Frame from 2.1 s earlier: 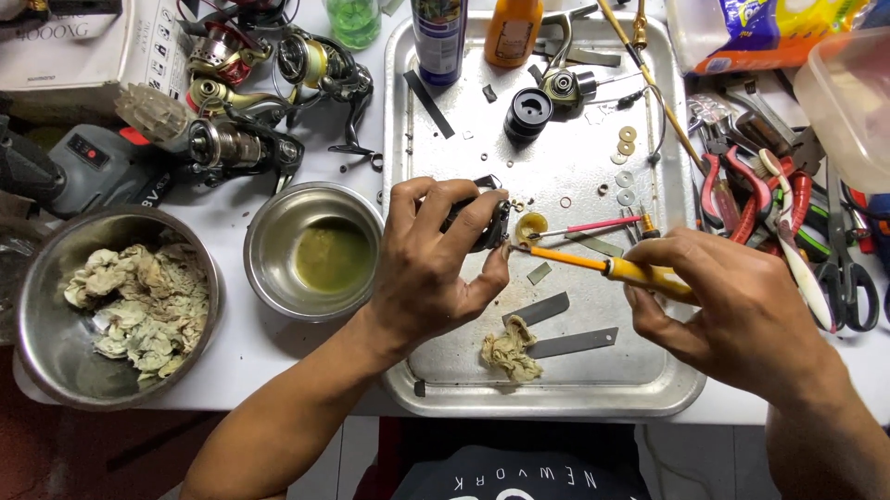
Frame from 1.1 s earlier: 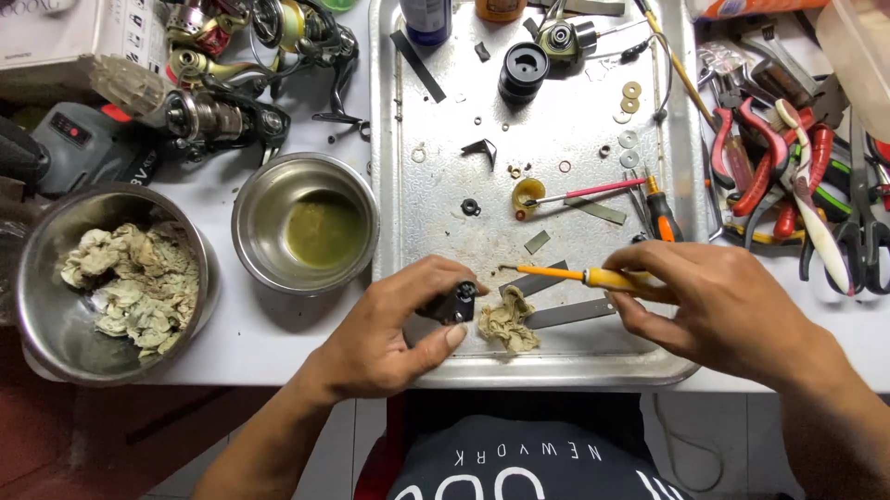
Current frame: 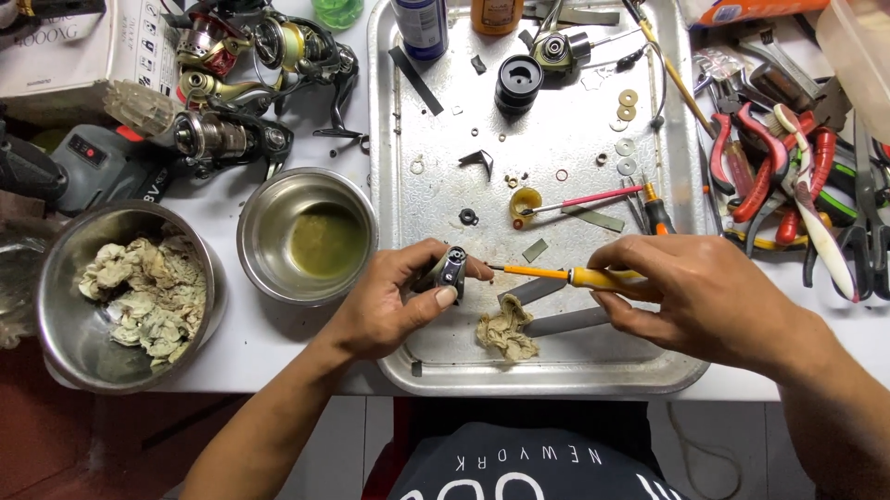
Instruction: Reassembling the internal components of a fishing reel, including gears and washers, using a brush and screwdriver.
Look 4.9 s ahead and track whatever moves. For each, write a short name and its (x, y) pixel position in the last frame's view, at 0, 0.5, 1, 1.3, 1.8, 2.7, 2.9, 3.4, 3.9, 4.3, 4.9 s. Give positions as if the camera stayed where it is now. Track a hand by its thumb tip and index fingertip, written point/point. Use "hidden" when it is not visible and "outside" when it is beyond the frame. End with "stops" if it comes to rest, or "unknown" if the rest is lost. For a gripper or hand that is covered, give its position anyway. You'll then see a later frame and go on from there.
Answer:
black fishing reel rotor: (444, 274) (459, 293) (464, 274) (459, 266) (458, 269) (464, 266) (465, 255) (487, 229) (478, 227) (472, 233) (473, 238)
yellow and white screwdriver: (584, 278) (585, 278) (611, 259) (605, 274) (582, 287) (584, 283) (585, 269) (594, 261) (590, 255) (583, 260) (580, 253)
left hand: (452, 294)/(485, 276) (463, 322)/(503, 272) (475, 303)/(479, 257) (472, 292)/(467, 255) (467, 292)/(463, 257) (471, 282)/(466, 247) (468, 272)/(462, 237) (472, 239)/(482, 202) (470, 241)/(474, 203) (464, 247)/(468, 209) (471, 250)/(470, 215)
right hand: (598, 301)/(600, 274) (600, 300)/(602, 270) (627, 289)/(628, 251) (619, 309)/(623, 272) (602, 306)/(597, 275) (612, 308)/(611, 276) (603, 290)/(592, 257) (600, 259)/(595, 291) (578, 289)/(572, 241) (566, 279)/(558, 251) (561, 268)/(579, 249)

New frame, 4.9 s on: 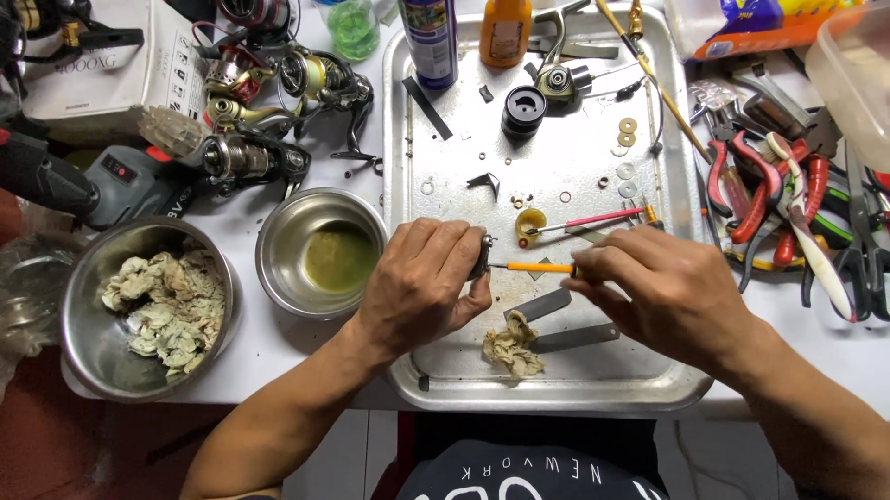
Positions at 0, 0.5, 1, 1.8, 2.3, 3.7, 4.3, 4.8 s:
black fishing reel rotor: (481, 256) (481, 254) (475, 254) (475, 253) (473, 256) (460, 258) (459, 252) (463, 249)
yellow and white screwdriver: (583, 271) (577, 271) (572, 274) (566, 278) (563, 283) (563, 307) (571, 287) (578, 265)
right hand: (565, 286)/(582, 267) (569, 285)/(572, 264) (563, 291)/(564, 269) (557, 289)/(546, 270) (553, 268)/(550, 273) (583, 358)/(592, 313) (609, 332)/(623, 280) (679, 292)/(638, 226)

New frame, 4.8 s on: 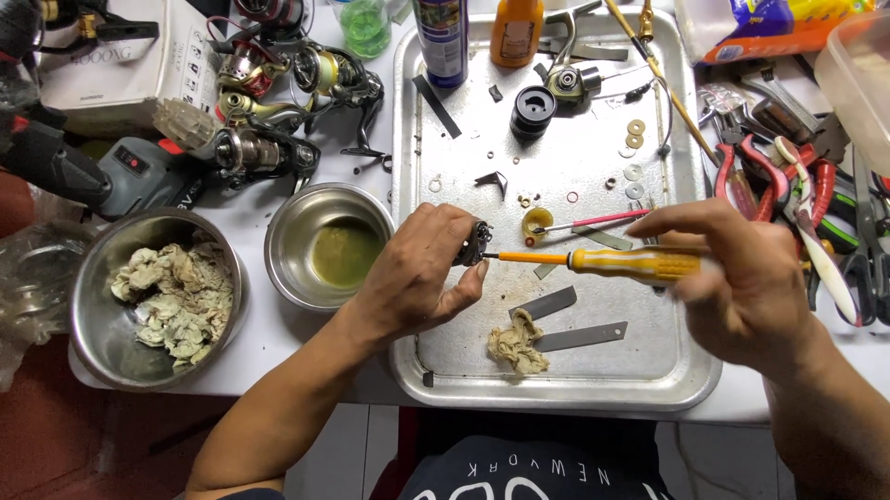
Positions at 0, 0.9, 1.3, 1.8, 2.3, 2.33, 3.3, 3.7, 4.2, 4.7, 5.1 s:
black fishing reel rotor: (473, 244) (479, 246) (478, 246) (480, 245) (475, 244) (475, 244) (461, 263) (447, 239) (448, 233) (452, 232) (460, 241)
yellow and white screwdriver: (588, 261) (596, 258) (595, 255) (595, 248) (596, 247) (596, 247) (628, 243) (593, 238) (551, 225) (555, 227) (614, 257)
left hand: (482, 263)/(475, 231) (484, 267)/(477, 234) (483, 266)/(476, 231) (484, 266)/(477, 233) (481, 263)/(475, 227) (481, 263)/(475, 227) (458, 283)/(497, 264) (457, 259)/(463, 218) (458, 255)/(457, 212) (463, 251)/(461, 214) (472, 262)/(473, 222)
right hand: (690, 288)/(648, 225) (693, 249)/(648, 228) (652, 257)/(654, 216) (660, 257)/(656, 201) (643, 265)/(651, 244) (644, 266)/(652, 243) (686, 264)/(692, 222) (620, 229)/(624, 208) (567, 212)/(571, 196) (577, 211)/(577, 202) (684, 291)/(703, 238)

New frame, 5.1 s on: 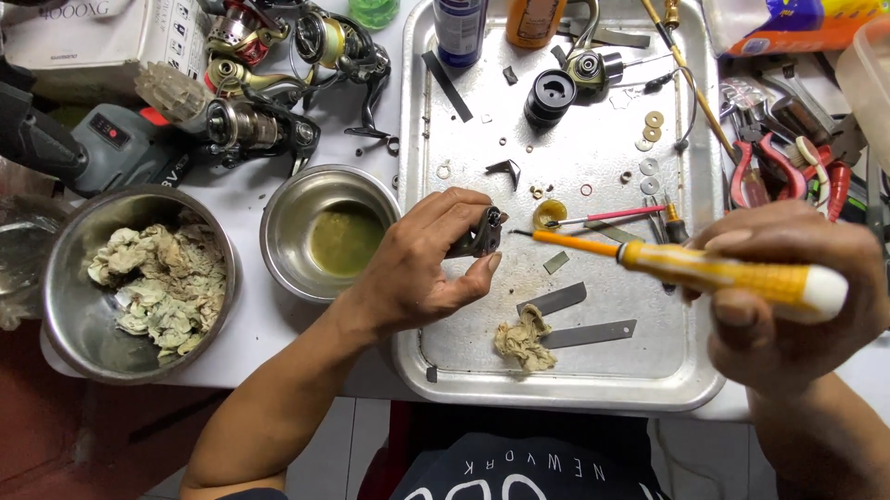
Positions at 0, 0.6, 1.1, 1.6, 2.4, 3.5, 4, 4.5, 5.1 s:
black fishing reel rotor: (480, 233) (483, 236) (486, 236) (487, 246) (484, 243) (479, 231) (486, 241) (491, 244) (495, 245)
yellow and white screwdriver: (654, 260) (623, 283) (606, 310) (634, 282) (626, 281) (605, 256) (601, 279) (598, 284) (601, 290)
left hand: (492, 257)/(494, 214) (497, 260)/(499, 220) (498, 257)/(498, 224) (498, 271)/(504, 226) (496, 267)/(498, 222) (480, 247)/(478, 206) (486, 259)/(485, 213) (488, 262)/(491, 216) (491, 267)/(494, 221)
right hand: (735, 300)/(752, 244) (681, 331)/(712, 270) (636, 374)/(663, 313) (682, 316)/(750, 265) (679, 322)/(724, 260) (665, 276)/(673, 229) (608, 290)/(597, 291) (589, 292)/(596, 310) (577, 331)/(583, 280)

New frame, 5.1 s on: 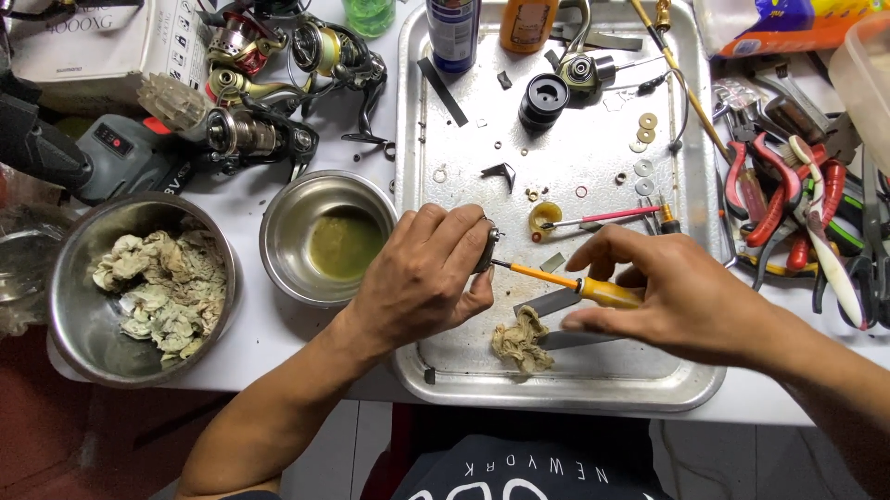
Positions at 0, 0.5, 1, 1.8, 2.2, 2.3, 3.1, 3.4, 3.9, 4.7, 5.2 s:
black fishing reel rotor: (487, 247) (490, 251) (466, 250) (486, 295) (481, 278) (466, 248) (476, 236) (485, 233) (497, 235) (492, 245) (496, 256)
yellow and white screwdriver: (594, 290) (593, 296) (590, 277) (552, 326) stops
left hand: (484, 269)/(486, 223) (487, 271)/(489, 225) (474, 279)/(501, 242) (490, 324)/(518, 296) (485, 299)/(517, 278) (467, 274)/(505, 253) (449, 230)/(510, 213) (465, 239)/(509, 201) (503, 271)/(502, 185) (453, 231)/(507, 196) (496, 276)/(522, 239)
right hand: (569, 331)/(576, 280) (571, 293)/(578, 314) (567, 286)/(586, 272) (536, 289)/(530, 277) (535, 271)/(530, 263) (540, 255)/(537, 251) (518, 277)/(509, 238) (520, 270)/(510, 237) (523, 243)/(524, 218) (526, 263)/(535, 220) (530, 267)/(531, 241)

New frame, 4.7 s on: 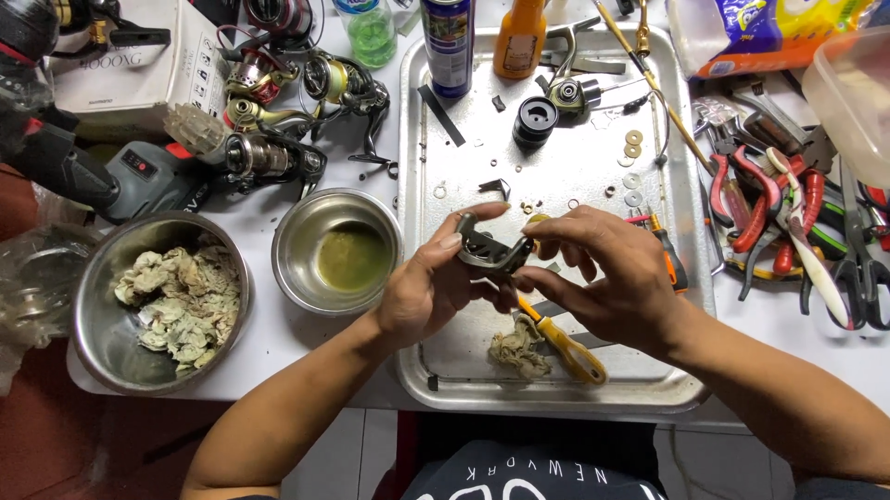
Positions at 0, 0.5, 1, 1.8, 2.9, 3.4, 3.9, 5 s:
black fishing reel rotor: (489, 251) (494, 262) (456, 224) (454, 214) (456, 209) (467, 215) (481, 230) (478, 229)
thin pink-handled brush: (634, 219) (634, 219) (634, 219) (598, 227) (588, 142) (596, 129) (639, 128) (574, 161)
left hand: (453, 239)/(503, 207) (494, 279)/(519, 248) (463, 253)/(472, 185) (442, 228)/(455, 196) (445, 215)/(465, 200) (461, 222)/(465, 202) (493, 246)/(467, 230) (504, 254)/(456, 230)
right hand: (522, 267)/(528, 227) (525, 270)/(525, 246) (600, 201)/(606, 186) (594, 258)/(593, 240) (575, 213)/(562, 212) (579, 200)/(564, 207) (631, 232)/(600, 229) (560, 262)/(554, 238)

